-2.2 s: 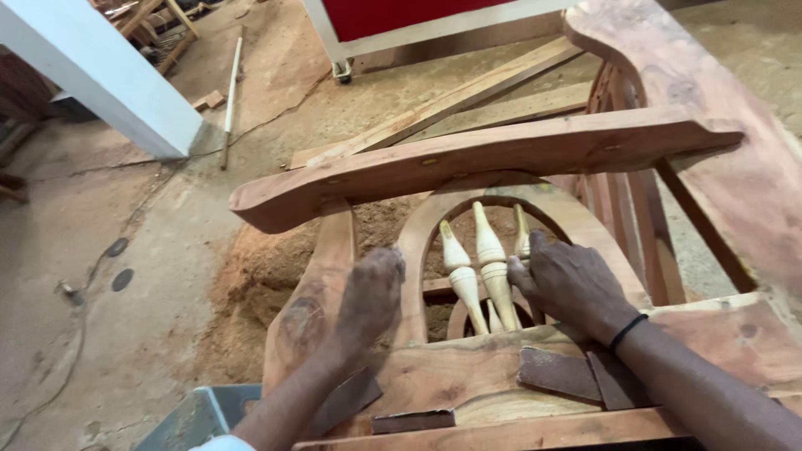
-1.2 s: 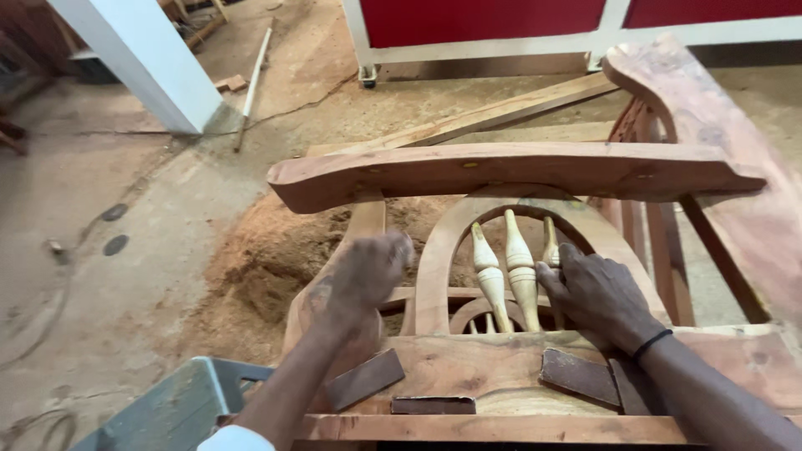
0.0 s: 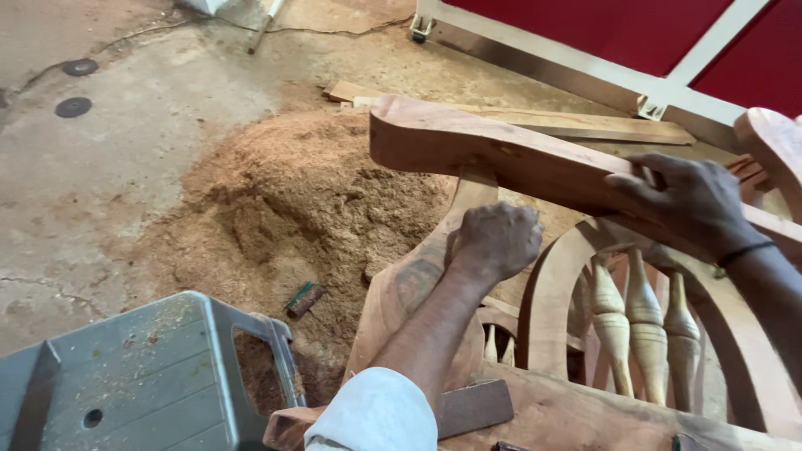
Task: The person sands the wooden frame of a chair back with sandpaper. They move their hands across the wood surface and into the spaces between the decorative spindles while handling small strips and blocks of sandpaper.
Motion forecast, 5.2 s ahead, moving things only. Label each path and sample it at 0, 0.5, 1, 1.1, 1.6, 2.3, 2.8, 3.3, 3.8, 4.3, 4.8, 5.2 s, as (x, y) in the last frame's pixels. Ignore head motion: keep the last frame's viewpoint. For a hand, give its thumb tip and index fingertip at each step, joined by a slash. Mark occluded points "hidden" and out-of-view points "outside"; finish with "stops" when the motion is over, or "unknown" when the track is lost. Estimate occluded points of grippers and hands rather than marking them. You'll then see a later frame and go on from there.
small worn sandpaper strip: (536, 220) hidden hidden hidden hidden (520, 211) (519, 215) (503, 226) (490, 227) (491, 230) (499, 216) (502, 217)
left hand: (536, 224)/(521, 233) (537, 226)/(523, 240) (541, 238)/(529, 247) (543, 240)/(529, 238) (531, 226)/(514, 235) (522, 222)/(503, 233) (521, 224)/(501, 232) (513, 226)/(501, 233) (503, 227)/(485, 233) stops
right hand: (615, 181)/(636, 175) (585, 175)/(595, 151) (474, 161)/(470, 126) (442, 140)/(435, 114) (545, 156)/(541, 132) (629, 173)/(616, 155) (613, 186)/(615, 154) (591, 195)/(621, 172) (582, 199)/(616, 174) stops

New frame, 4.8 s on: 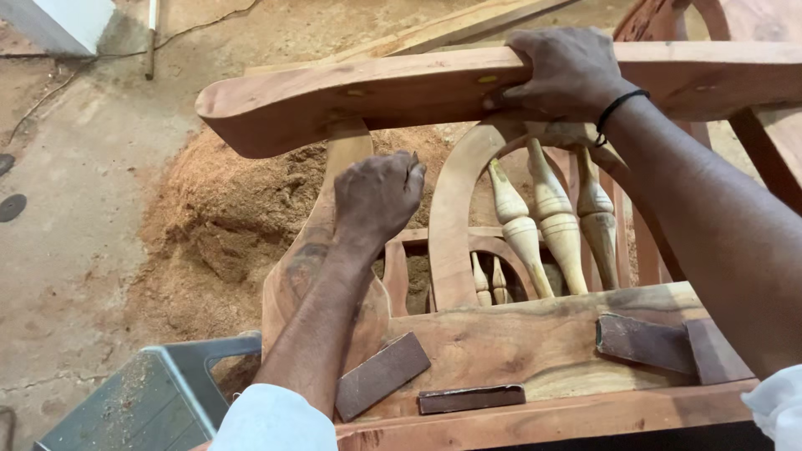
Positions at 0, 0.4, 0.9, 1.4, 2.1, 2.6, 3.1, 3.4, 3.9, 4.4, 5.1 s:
small worn sandpaper strip: (412, 163) (417, 163) (414, 166) (412, 169) (423, 139) (464, 140) (505, 141) hidden hidden hidden hidden
left hand: (419, 167)/(408, 173) (421, 167)/(410, 179) (422, 161)/(411, 172) (421, 161)/(416, 172) (400, 129)/(423, 160) (426, 128)/(432, 152) (419, 121)/(427, 145) (411, 113)/(428, 138) (415, 116)/(437, 140) (408, 123)/(434, 144) (411, 105)/(434, 132)
right hand: (485, 111)/(524, 73) (490, 113)/(527, 73) (401, 123)/(433, 74) (659, 103)/(701, 72) (521, 50)/(519, 53) (518, 115)/(515, 104) (508, 147)/(504, 135) (491, 204)/(474, 203) (511, 200)/(488, 191) (517, 150)/(508, 155) (484, 195)/(469, 194)

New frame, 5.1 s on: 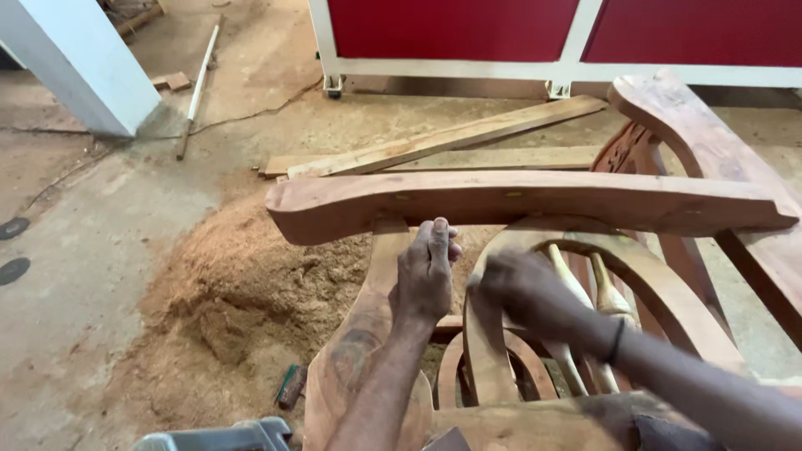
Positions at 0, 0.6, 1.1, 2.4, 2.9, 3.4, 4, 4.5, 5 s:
small worn sandpaper strip: hidden hidden (515, 240) (502, 244) (485, 259) (484, 294) (478, 267) (482, 351) (482, 257)
right hand: (500, 289)/(487, 288) (487, 293)/(474, 284) (531, 216)/(519, 207) (523, 251)/(498, 235) (504, 255)/(483, 248) (510, 252)/(482, 242) (518, 283)/(473, 266) (524, 306)/(475, 292) (524, 267)/(471, 253)

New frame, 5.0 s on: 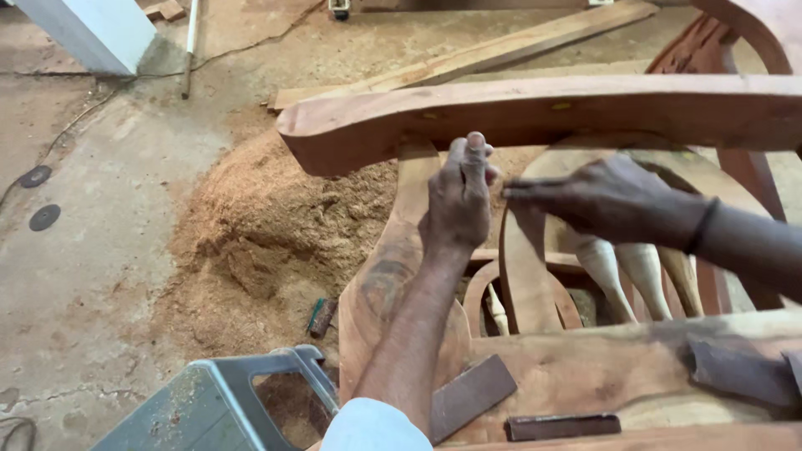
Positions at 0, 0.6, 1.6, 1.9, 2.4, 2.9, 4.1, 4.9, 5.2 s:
small worn sandpaper strip: (516, 192) (502, 268) (630, 214) (681, 193) (670, 181) (653, 189) (545, 222) (547, 202) (549, 199)
left hand: (473, 141)/(488, 155) (466, 129)/(483, 150) (494, 157)/(491, 171) (540, 214)/(506, 175) (552, 179)/(516, 174) (511, 269)/(458, 239) (524, 181)/(506, 190) (521, 190)/(506, 198) (522, 185)/(510, 196)
right hand: (564, 203)/(504, 187) (556, 279)/(493, 264) (563, 307)/(523, 312) (714, 177)/(684, 175) (684, 173)/(686, 181) (659, 194)/(649, 188) (545, 248)/(546, 245) (555, 219)/(542, 213) (560, 218)/(546, 208)

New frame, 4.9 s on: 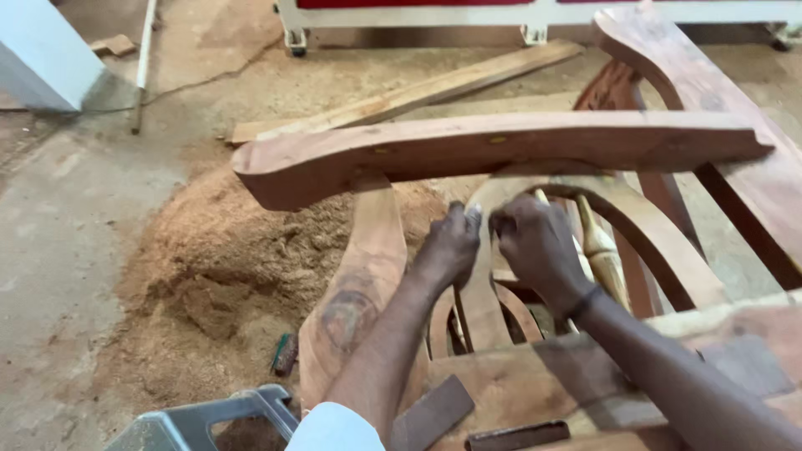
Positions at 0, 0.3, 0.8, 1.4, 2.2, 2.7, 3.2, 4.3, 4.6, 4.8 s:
small worn sandpaper strip: (496, 222) (498, 219) (490, 272) (493, 276) (502, 309) (498, 259) (495, 213) (503, 280) (506, 302) (496, 211)
left hand: (475, 212)/(463, 219) (475, 207)/(466, 218) (474, 206)/(463, 213) (469, 201)/(460, 208) (470, 203)/(465, 204) (479, 203)/(478, 212) (472, 202)/(468, 209) stops
right hand: (504, 236)/(493, 232) (508, 235)/(495, 227) (498, 264)/(492, 263) (495, 295)/(498, 297) (512, 314)/(502, 310) (506, 271)/(509, 261) (509, 226)/(493, 225) (505, 278)/(500, 272) (520, 331)/(499, 307) (497, 212)/(491, 210)

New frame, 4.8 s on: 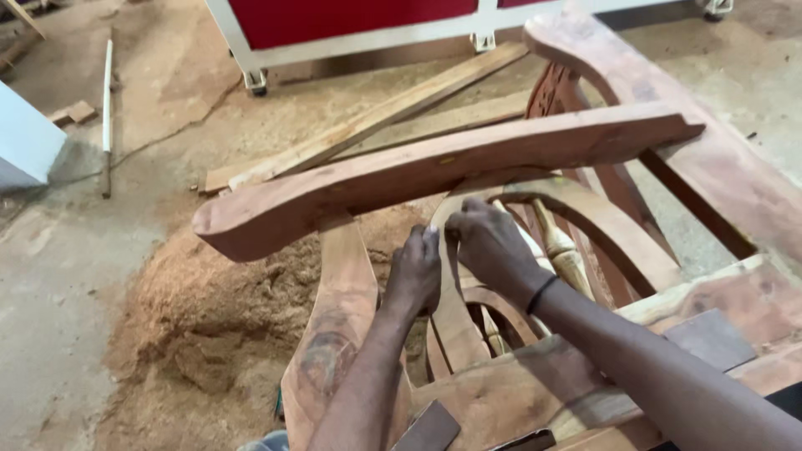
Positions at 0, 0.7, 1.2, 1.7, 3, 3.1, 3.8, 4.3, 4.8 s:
small worn sandpaper strip: (451, 231) (449, 227) (448, 225) (444, 259) (450, 315) (450, 320) (431, 246) (439, 301) (451, 322)
left hand: (433, 229)/(433, 232) (435, 230)/(435, 232) (427, 227)/(430, 238) (421, 226)/(426, 231) (410, 225)/(418, 231) (411, 219)/(415, 224) (405, 228)/(413, 233) (405, 226)/(413, 234) (415, 233)/(412, 215)
right hand: (452, 232)/(447, 231) (464, 288)/(459, 290) (455, 223)/(452, 229) (457, 261)/(445, 272) (449, 295)/(449, 290) (453, 324)/(449, 318) (440, 263)/(430, 260) (452, 321)/(451, 318) (455, 327)/(451, 322)

